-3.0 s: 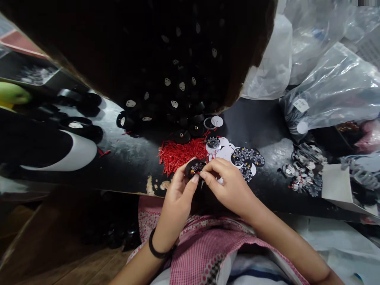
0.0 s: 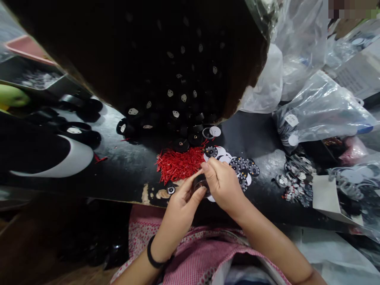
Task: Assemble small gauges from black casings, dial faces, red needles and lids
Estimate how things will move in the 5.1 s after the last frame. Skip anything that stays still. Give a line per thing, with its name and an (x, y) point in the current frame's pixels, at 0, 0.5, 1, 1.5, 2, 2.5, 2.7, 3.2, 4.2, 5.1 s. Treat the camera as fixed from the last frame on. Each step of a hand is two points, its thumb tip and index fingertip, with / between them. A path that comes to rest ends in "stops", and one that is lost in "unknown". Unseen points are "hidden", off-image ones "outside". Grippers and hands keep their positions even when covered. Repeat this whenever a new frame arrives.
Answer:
black gauge casing with dial: (200, 184) (162, 200) (183, 200) hidden hidden hidden hidden hidden hidden hidden
black gauge casing: hidden hidden hidden hidden (167, 141) (193, 170) (192, 176) (205, 177) (211, 181) (208, 181)
black printed dial face: hidden hidden hidden hidden hidden (210, 174) (211, 176) (210, 177) (218, 180) (212, 182)
left hand: (204, 184)/(205, 171) (172, 197)/(170, 186) (190, 202)/(189, 186) (154, 171)/(155, 157) (167, 142)/(160, 130) (183, 163)/(198, 161) (181, 169)/(192, 165) (203, 179)/(205, 167) (205, 179)/(211, 175) (204, 179)/(210, 173)
right hand: (202, 163)/(204, 177) (158, 180)/(170, 189) (174, 181)/(186, 194) (159, 211)/(168, 211) (223, 170)/(223, 159) (214, 180)/(208, 179) (214, 174)/(212, 165) (213, 171)/(212, 169) (221, 174)/(223, 173) (217, 177)/(217, 177)

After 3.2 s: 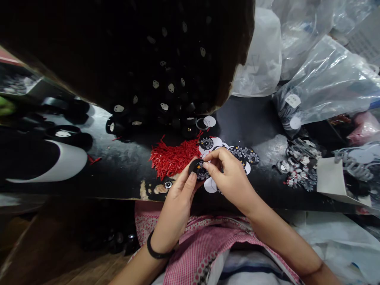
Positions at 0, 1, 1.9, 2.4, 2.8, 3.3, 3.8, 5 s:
black gauge casing: (198, 169) (205, 174) (202, 174) (205, 184) (188, 183) (187, 171) stops
black printed dial face: (202, 169) (211, 171) (205, 175) (207, 184) (190, 183) (188, 171) stops
red needle: hidden hidden hidden hidden hidden hidden (202, 171) (192, 177)
left hand: (195, 172)/(197, 160) (198, 172)/(205, 168) (197, 172)/(204, 165) (208, 185)/(209, 173) (187, 181)/(187, 174) (188, 169)/(190, 163) (188, 171)/(191, 165) (192, 177)/(191, 164)
right hand: (205, 163)/(204, 161) (214, 165)/(216, 164) (210, 169)/(210, 169) (212, 182)/(210, 175) (213, 165)/(215, 167) (211, 166)/(212, 168) (203, 172)/(206, 172) (198, 177)/(194, 177)

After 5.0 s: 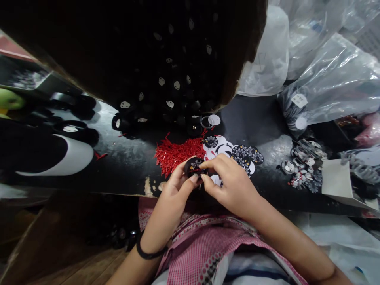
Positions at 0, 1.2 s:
black gauge casing: (194, 168) (184, 166)
black printed dial face: (195, 166) (185, 167)
left hand: (199, 173)/(197, 160) (183, 162)/(186, 158)
right hand: (204, 173)/(201, 173) (212, 127)/(209, 125)

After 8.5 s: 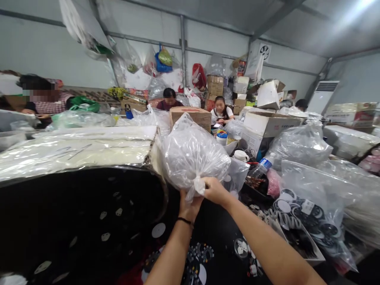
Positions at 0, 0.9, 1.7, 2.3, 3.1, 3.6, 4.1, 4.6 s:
large clear plastic bag of lids: (194, 154) (197, 160) (197, 163) (199, 160) (201, 162) (200, 163) (200, 162) (198, 165)
right hand: (197, 188)/(198, 191) (199, 209)/(200, 204) (205, 213)/(201, 208) (201, 205)/(206, 204) (198, 219)/(196, 226) (214, 217)/(212, 218) (200, 205)/(203, 205) (200, 205)/(202, 207)

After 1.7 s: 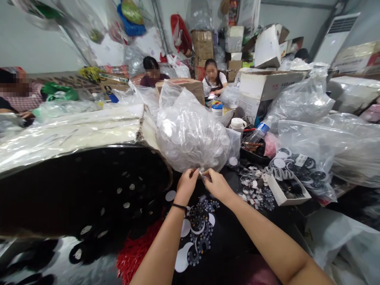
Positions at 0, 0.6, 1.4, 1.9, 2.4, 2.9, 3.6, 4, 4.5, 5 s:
left hand: (197, 169)/(196, 167) (203, 167)/(202, 168) (206, 165)/(204, 163) (204, 168)/(201, 167) (203, 169)/(199, 169) (203, 166)/(200, 165) (204, 166)/(201, 163) (205, 166)/(202, 164) (206, 168)/(204, 166) (203, 164)/(202, 162)
right hand: (206, 178)/(203, 175) (202, 172)/(207, 171) (200, 183)/(200, 189) (215, 180)/(213, 181) (201, 172)/(204, 172) (202, 173)/(203, 174) (205, 177)/(207, 178) (201, 173)/(203, 172) (202, 173)/(205, 177) (208, 181)/(209, 182)

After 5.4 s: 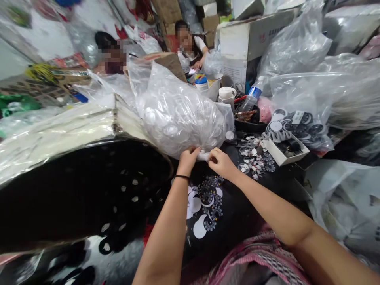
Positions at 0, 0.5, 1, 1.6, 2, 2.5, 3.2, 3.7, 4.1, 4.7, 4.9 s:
large clear plastic bag of lids: (182, 115) (183, 116) (182, 117) (183, 121) (182, 120) (183, 117) (184, 115) (171, 118) (182, 120) (184, 123) (184, 123)
left hand: (202, 148)/(200, 146) (205, 155)/(202, 152) (193, 158)/(191, 154) (208, 167)/(201, 163) (211, 163)/(206, 159) unknown
right hand: (211, 161)/(208, 161) (211, 148)/(209, 153) (198, 139)/(199, 140) (196, 135)/(200, 131) (204, 121)/(207, 116) (210, 162)/(203, 148) (206, 150)/(196, 143) (195, 123)/(197, 122) (201, 182)/(192, 181) (210, 164)/(203, 156) (211, 164)/(204, 156)

